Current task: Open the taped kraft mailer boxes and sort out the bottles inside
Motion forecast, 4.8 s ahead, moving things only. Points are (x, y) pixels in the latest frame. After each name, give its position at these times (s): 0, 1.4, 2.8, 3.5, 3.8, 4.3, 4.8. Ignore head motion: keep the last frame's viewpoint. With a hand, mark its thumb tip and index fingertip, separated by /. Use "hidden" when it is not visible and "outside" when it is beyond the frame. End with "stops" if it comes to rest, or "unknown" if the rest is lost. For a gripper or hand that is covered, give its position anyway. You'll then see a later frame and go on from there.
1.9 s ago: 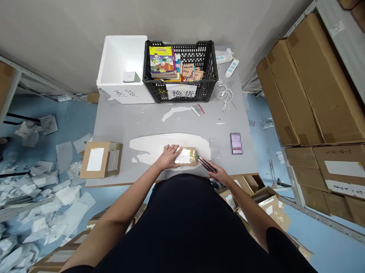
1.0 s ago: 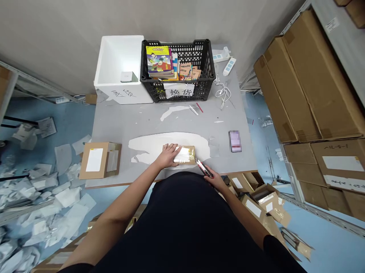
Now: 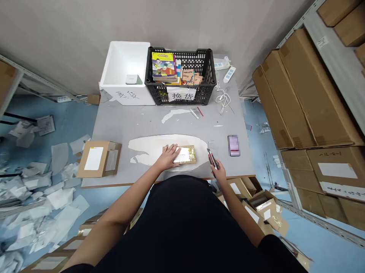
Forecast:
taped kraft mailer box: (185, 155) (177, 154) stops
red and black utility knife: (213, 159) (205, 151) stops
left hand: (178, 165)/(181, 150) (173, 165)/(177, 163) (174, 164)/(175, 162) (182, 163)/(183, 161) (183, 164)/(184, 160) (189, 164)/(190, 164) (182, 175)/(184, 165)
right hand: (211, 165)/(214, 160) (179, 154)/(172, 147) (177, 146)/(177, 143) (177, 145)/(177, 142) (177, 145)/(177, 142) (178, 144)/(176, 141) (179, 139)/(181, 138)

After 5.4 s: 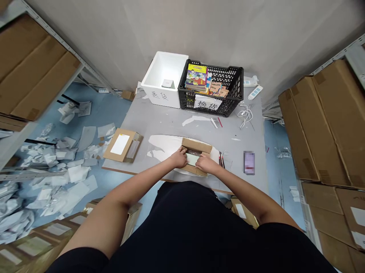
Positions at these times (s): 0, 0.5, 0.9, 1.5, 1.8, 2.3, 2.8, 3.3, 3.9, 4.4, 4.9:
taped kraft mailer box: (194, 158) (195, 158) (195, 156) (195, 156) (194, 156) (193, 157) (193, 156) (193, 154) (187, 152) (195, 147) (195, 147)
green and white product box: (192, 159) (192, 159) (192, 159) (192, 159) (192, 159) (185, 157) (184, 155) (182, 150) (180, 132) (177, 141) (165, 175)
left hand: (187, 162)/(184, 163) (189, 162)/(186, 162) (188, 158)/(188, 158) (189, 155)/(190, 155) (183, 152)/(187, 151) (171, 154)/(176, 149) (178, 158)/(170, 146) (176, 155)/(171, 144) (174, 145)/(168, 137) (176, 149)/(176, 134) (183, 166)/(183, 153)
right hand: (195, 167)/(198, 168) (206, 163)/(205, 164) (205, 164)/(204, 165) (205, 164)/(204, 164) (199, 162)/(198, 160) (195, 166)/(189, 153) (195, 163)/(187, 153) (194, 162)/(189, 148) (200, 156)/(200, 136) (198, 163)/(202, 141) (192, 163)/(192, 147)

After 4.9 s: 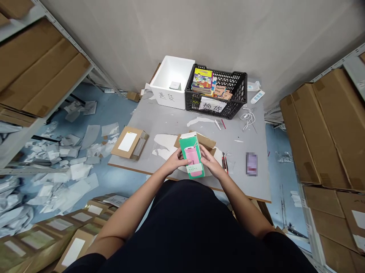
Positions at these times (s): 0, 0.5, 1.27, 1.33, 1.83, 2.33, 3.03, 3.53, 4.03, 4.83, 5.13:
green and white product box: (192, 155) (170, 162) (140, 164) (139, 163) (146, 158) (146, 157) (146, 157) (148, 156) (146, 156) (138, 150) (105, 147)
light green bottle with steel lid: hidden hidden hidden hidden hidden hidden hidden (161, 159) (160, 158) (154, 148) (150, 146)
left hand: (192, 161)/(190, 150) (174, 165)/(173, 154) (159, 171)/(162, 155) (159, 171)/(162, 155) (160, 167)/(164, 155) (158, 169)/(161, 151) (162, 162)/(161, 149) (154, 156)/(157, 158) (153, 157)/(154, 160) (146, 151)/(150, 147) (149, 168)/(149, 142)
right hand: (200, 160)/(199, 145) (187, 163)/(186, 154) (164, 160)/(155, 153) (164, 163)/(153, 152) (162, 154)/(156, 146) (164, 152)/(164, 151) (160, 160)/(159, 155) (163, 163)/(162, 154) (163, 163)/(160, 154) (163, 146)/(166, 128) (147, 142)/(159, 125)

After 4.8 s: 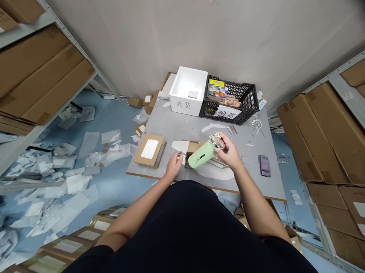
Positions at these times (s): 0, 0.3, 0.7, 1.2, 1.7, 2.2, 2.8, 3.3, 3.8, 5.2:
light green bottle with steel lid: (205, 152) (203, 151) (204, 159) (203, 155) (204, 157) (201, 160) (206, 164) (199, 153) (196, 157) (192, 162)
left hand: (182, 156)/(182, 153) (200, 171)/(195, 147) (199, 171)/(201, 157) (201, 175)/(196, 155) (201, 174)/(197, 154) (197, 178)/(197, 159) (195, 175)/(196, 159) (186, 160)/(188, 159) (183, 159)/(184, 160) (183, 159)/(184, 161)
right hand: (215, 150)/(215, 134) (212, 147)/(211, 132) (214, 151)/(204, 138) (215, 146)/(207, 138) (212, 146)/(209, 138) (210, 152)/(209, 134) (208, 172)/(211, 153) (200, 158)/(206, 142) (196, 163)/(197, 148) (191, 169)/(189, 159)

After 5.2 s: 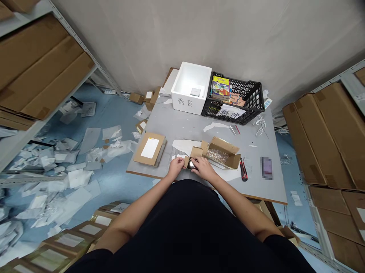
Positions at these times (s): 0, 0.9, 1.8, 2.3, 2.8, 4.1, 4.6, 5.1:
green and white product box: (193, 162) (196, 166) (196, 165) (195, 164) (190, 132) (189, 91) stops
left hand: (185, 161)/(185, 162) (189, 167)/(194, 161) (191, 171)/(192, 166) (192, 172)/(192, 157) (187, 141)/(183, 126) (188, 90)/(187, 90) stops
right hand: (192, 171)/(190, 160) (201, 169)/(198, 162) (197, 172)/(196, 169) (195, 173)/(199, 159) (192, 143)/(196, 127) (189, 93)/(192, 86) (193, 96)/(193, 90) (203, 92)/(202, 89)

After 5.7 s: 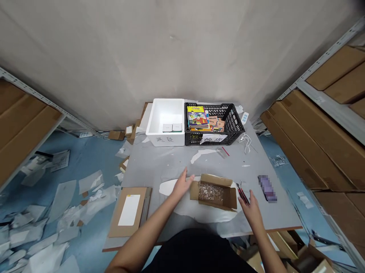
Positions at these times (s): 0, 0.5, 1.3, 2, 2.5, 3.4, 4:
taped kraft mailer box: (214, 193) (215, 198) outside outside outside hidden hidden
left hand: (193, 176)/(187, 168) (199, 202)/(198, 199) outside outside outside outside outside
right hand: (240, 196)/(249, 188) (238, 210)/(235, 206) outside outside outside outside outside/(187, 269)

